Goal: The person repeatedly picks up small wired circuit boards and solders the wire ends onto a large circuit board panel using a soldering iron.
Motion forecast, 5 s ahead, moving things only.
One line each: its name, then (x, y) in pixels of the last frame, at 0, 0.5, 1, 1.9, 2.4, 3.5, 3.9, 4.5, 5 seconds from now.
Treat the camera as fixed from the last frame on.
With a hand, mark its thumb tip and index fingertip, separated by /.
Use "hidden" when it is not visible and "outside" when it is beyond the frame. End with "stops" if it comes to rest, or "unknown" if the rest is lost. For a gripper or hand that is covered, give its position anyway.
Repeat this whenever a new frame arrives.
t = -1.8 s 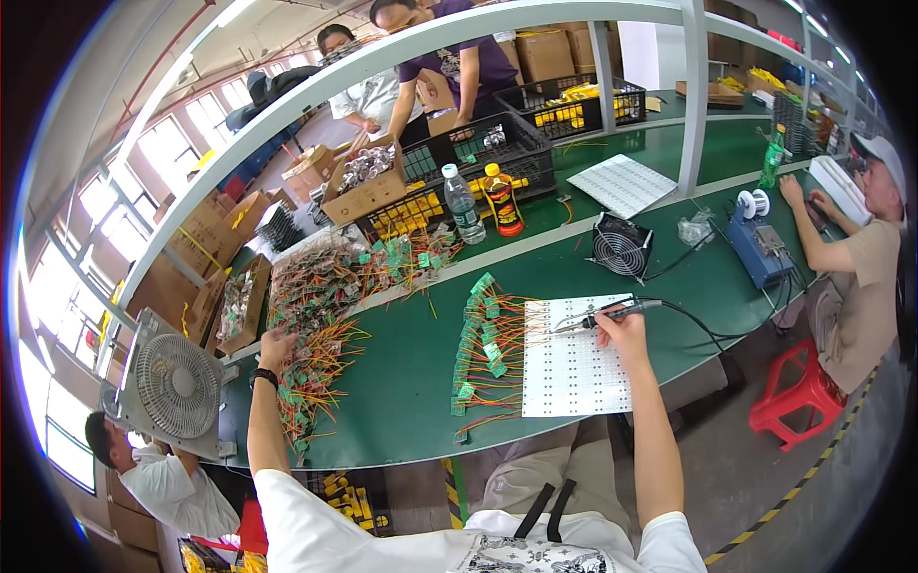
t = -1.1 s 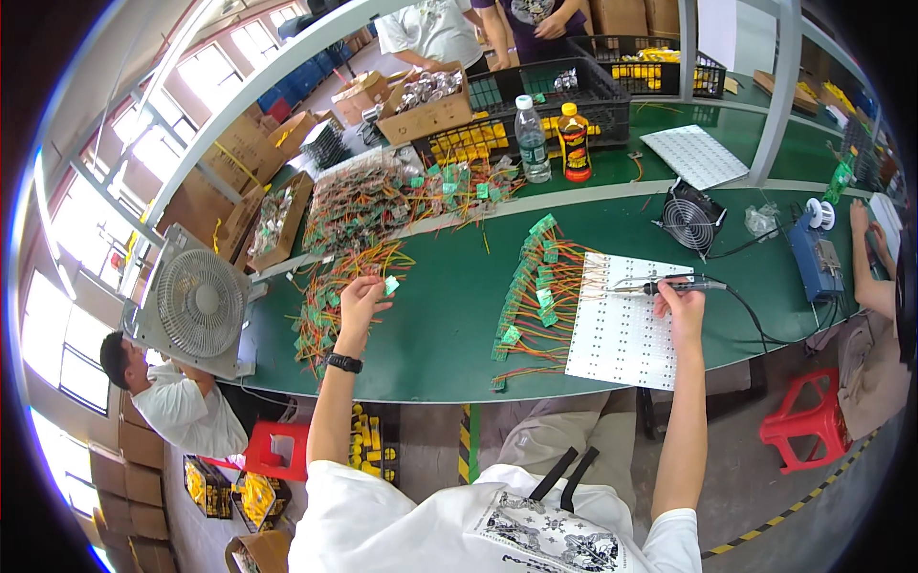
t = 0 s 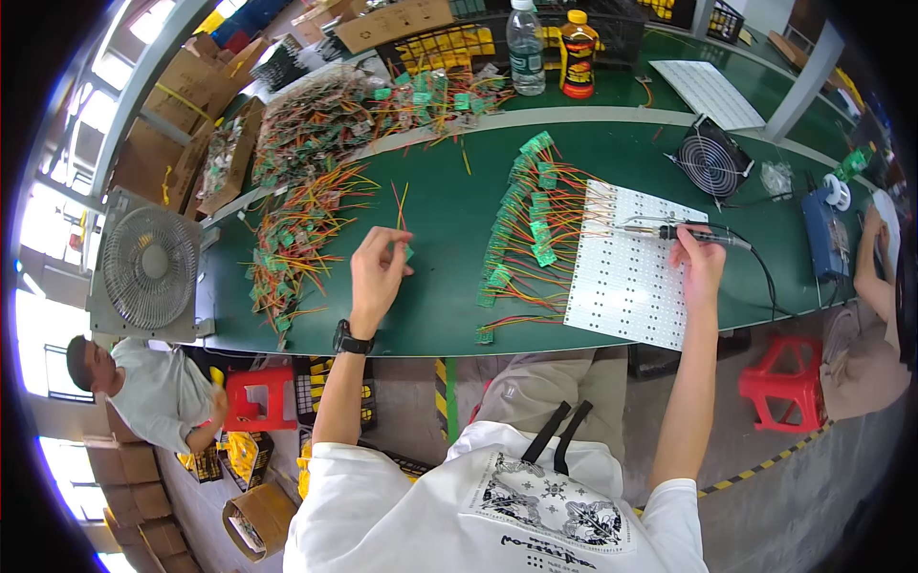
small green wired circuit board: (406, 254) (462, 244) (539, 233) hidden hidden hidden hidden hidden hidden
left hand: (403, 244)/(405, 230) (433, 227)/(431, 221) (534, 208)/(540, 202) (589, 243)/(588, 240) (590, 243)/(588, 240) (585, 246)/(587, 240) (586, 247)/(588, 242) (591, 243)/(590, 239) (594, 257)/(592, 252)

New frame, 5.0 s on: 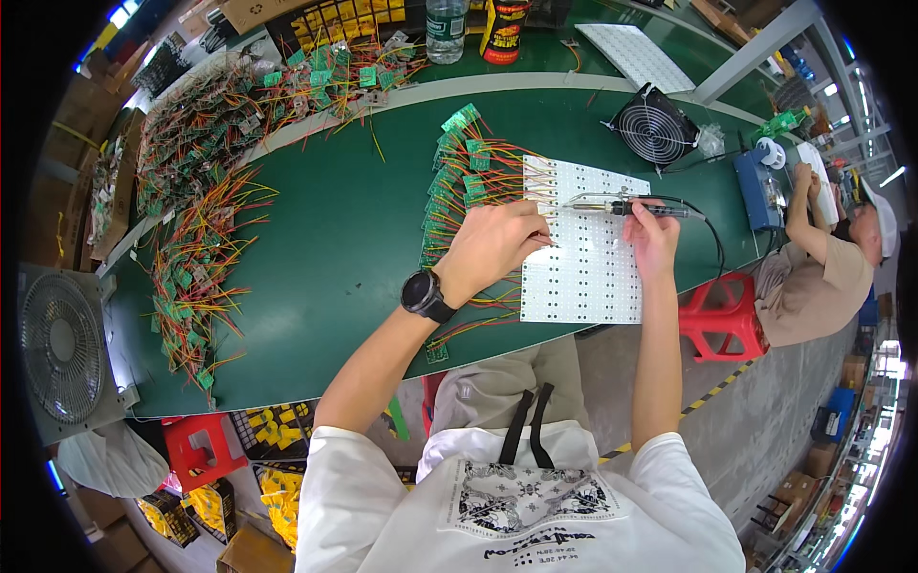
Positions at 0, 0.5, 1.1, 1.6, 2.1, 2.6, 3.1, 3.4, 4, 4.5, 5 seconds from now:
soldering iron: (631, 208) (643, 194) (621, 228) (622, 228) (623, 228) (626, 225) stops
small green wired circuit board: hidden hidden hidden hidden hidden hidden hidden hidden hidden (198, 267) (221, 268)
left hand: (542, 241)/(539, 236) (542, 226)/(535, 222) (540, 227)/(534, 223) (539, 228)/(534, 223) (541, 228)/(534, 223) (541, 226)/(533, 223) (540, 228)/(533, 224) (541, 226)/(532, 222) (431, 227)/(420, 199) (208, 252)/(199, 256) (235, 264)/(225, 251)
right hand: (636, 206)/(632, 200) (651, 192)/(645, 186) (627, 227)/(625, 220) (628, 228)/(626, 219) (628, 228)/(626, 219) (633, 225)/(630, 216) (624, 227)/(621, 220) (628, 224)/(625, 216) stops

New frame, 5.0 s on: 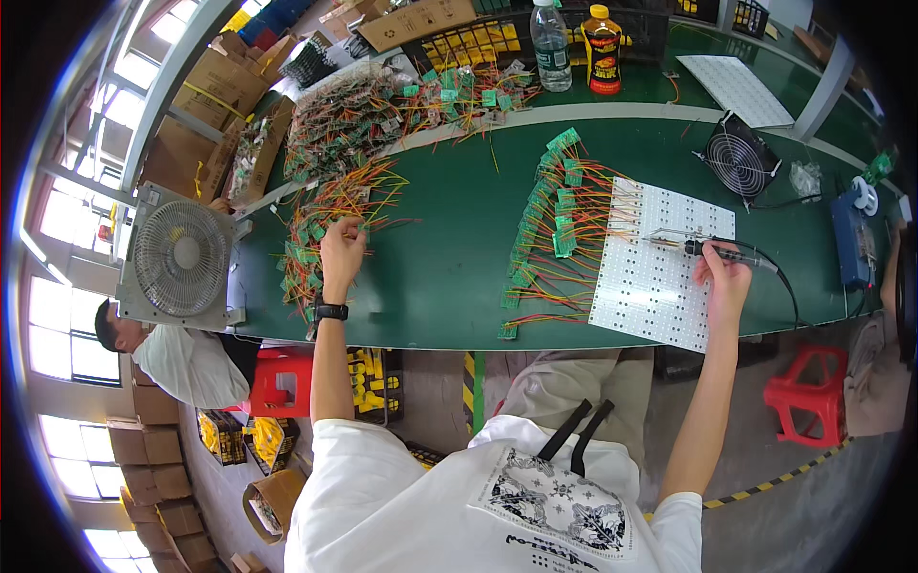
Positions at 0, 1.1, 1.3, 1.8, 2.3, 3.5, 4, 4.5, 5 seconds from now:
small green wired circuit board: (351, 232) (563, 250) hidden hidden hidden hidden hidden hidden hidden
left hand: (364, 231)/(358, 220) (555, 230)/(562, 226) (578, 237)/(581, 238) (629, 240)/(612, 223) (624, 252)/(618, 242) (622, 251)/(620, 247) stops

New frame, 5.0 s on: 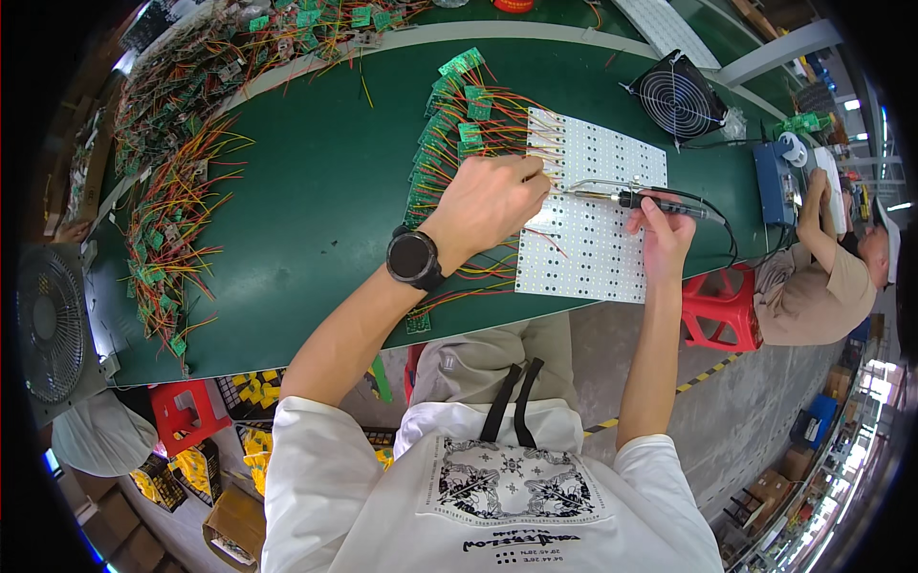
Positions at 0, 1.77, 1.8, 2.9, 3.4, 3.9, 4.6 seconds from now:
left hand: (538, 197)/(536, 191) (557, 225)/(551, 209) (553, 236)/(548, 218) (536, 202)/(533, 196) stops

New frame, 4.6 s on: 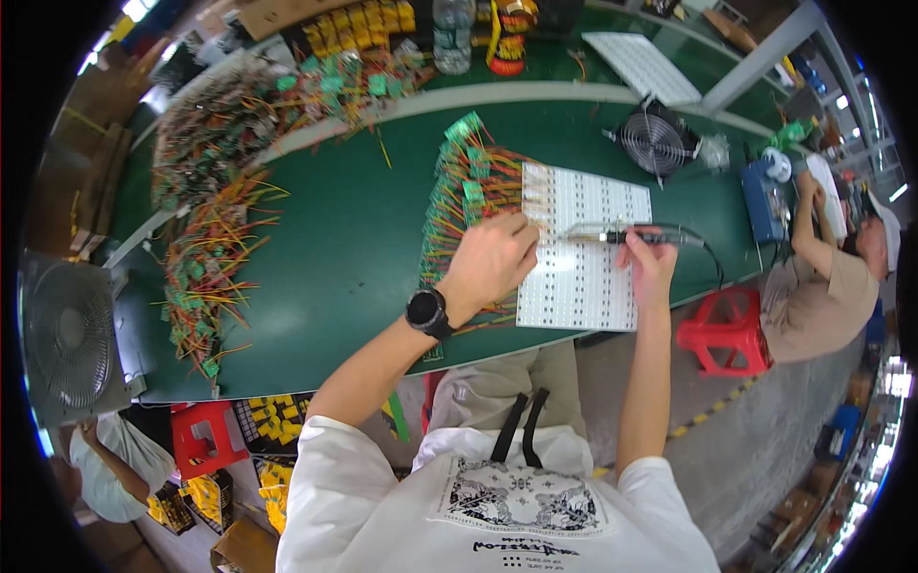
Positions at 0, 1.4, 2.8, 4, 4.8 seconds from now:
small green wired circuit board: hidden (211, 296) (369, 305) hidden hidden
left hand: (532, 248)/(530, 242) (219, 296)/(208, 294) (351, 278)/(360, 270) (535, 256)/(532, 253) (528, 253)/(527, 251)

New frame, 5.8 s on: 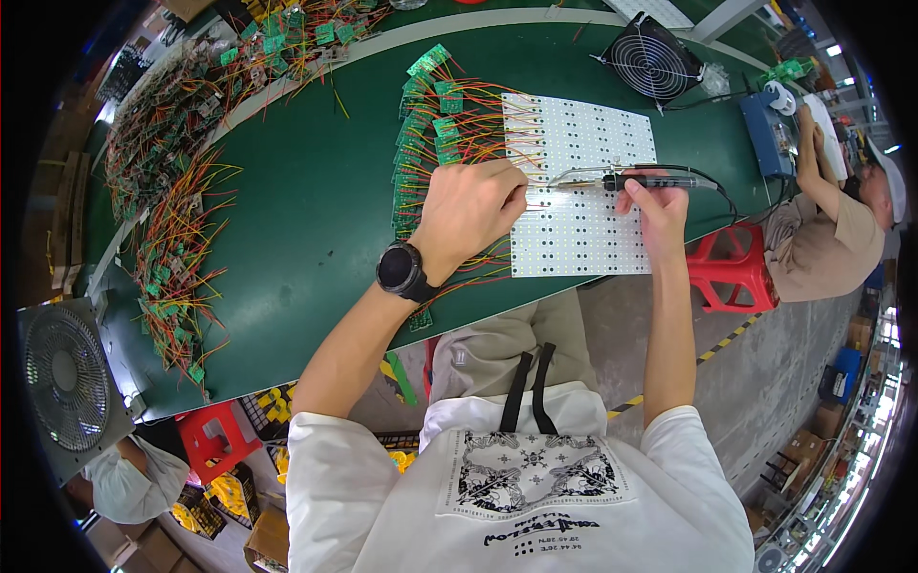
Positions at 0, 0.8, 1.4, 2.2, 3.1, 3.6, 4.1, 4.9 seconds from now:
small green wired circuit board: hidden hidden hidden hidden hidden hidden (181, 275) (304, 256)
left hand: (518, 191)/(516, 188) (539, 216)/(531, 208) (527, 201)/(526, 196) (526, 201)/(523, 197) (355, 278)/(346, 271) (283, 273)/(268, 263) (190, 263)/(177, 277) (278, 266)/(267, 267)

